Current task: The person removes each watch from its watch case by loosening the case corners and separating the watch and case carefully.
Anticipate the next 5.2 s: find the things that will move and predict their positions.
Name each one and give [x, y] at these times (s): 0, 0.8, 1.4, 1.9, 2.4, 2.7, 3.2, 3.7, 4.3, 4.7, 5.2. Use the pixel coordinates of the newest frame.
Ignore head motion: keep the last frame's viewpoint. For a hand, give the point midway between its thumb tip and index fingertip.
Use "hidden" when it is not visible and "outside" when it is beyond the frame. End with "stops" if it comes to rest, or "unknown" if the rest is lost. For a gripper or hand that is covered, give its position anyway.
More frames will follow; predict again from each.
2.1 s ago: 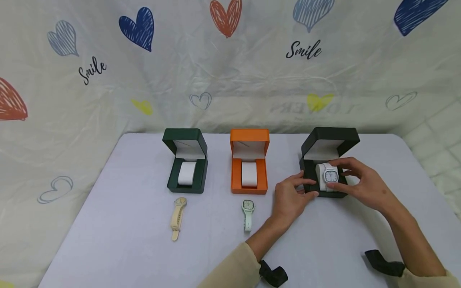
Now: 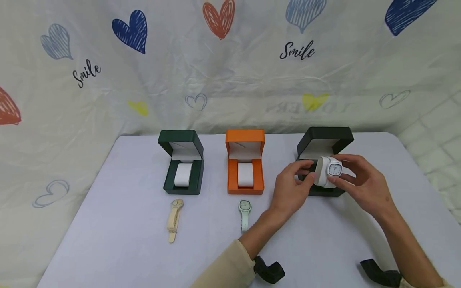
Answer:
white square-faced watch: [334, 170] [329, 175] [327, 175] [328, 175] [329, 178] [329, 179] [330, 178] [335, 177] stops
white watch cushion: [324, 172] [321, 178] [319, 180] [321, 180] [321, 182] [319, 183] [318, 183] [314, 183] [311, 184] [308, 180] [314, 187]
left hand: [321, 169] [327, 172] [326, 174] [326, 173] [326, 176] [325, 177] [326, 176] [321, 174] [318, 174] [331, 177] [338, 183]
right hand: [340, 169] [335, 176] [331, 181] [332, 180] [332, 182] [332, 184] [334, 183] [338, 182] [346, 172] stops

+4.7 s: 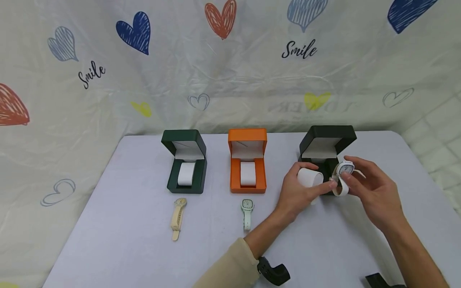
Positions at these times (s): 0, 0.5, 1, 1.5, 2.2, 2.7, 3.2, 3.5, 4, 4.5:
white square-faced watch: [344, 174] [341, 176] [338, 179] [338, 186] [334, 193] [334, 201] [334, 207] [332, 209] stops
white watch cushion: [310, 178] [316, 185] [318, 192] [321, 198] [323, 206] [323, 213] [324, 216] stops
left hand: [333, 176] [341, 182] [342, 184] [344, 189] [342, 196] [342, 206] [341, 211] [340, 212] [340, 216] [339, 216]
right hand: [352, 169] [350, 171] [347, 177] [348, 182] [345, 190] [343, 197] [341, 204] [340, 206] stops

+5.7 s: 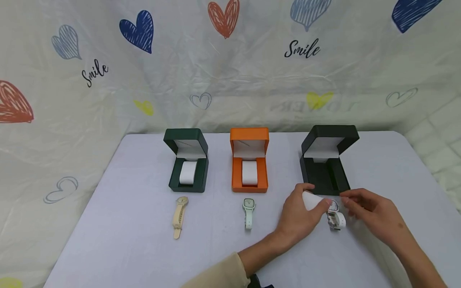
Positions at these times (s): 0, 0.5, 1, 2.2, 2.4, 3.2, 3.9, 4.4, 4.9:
white watch cushion: [315, 202] [322, 197] [325, 190] [331, 180] [329, 178] [328, 174] stops
left hand: [329, 193] [330, 184] [332, 176] [333, 178] [332, 178] [331, 175] stops
right hand: [348, 200] [344, 195] [344, 194] [348, 184] [346, 181] [345, 173] [346, 169] [345, 170] [343, 171]

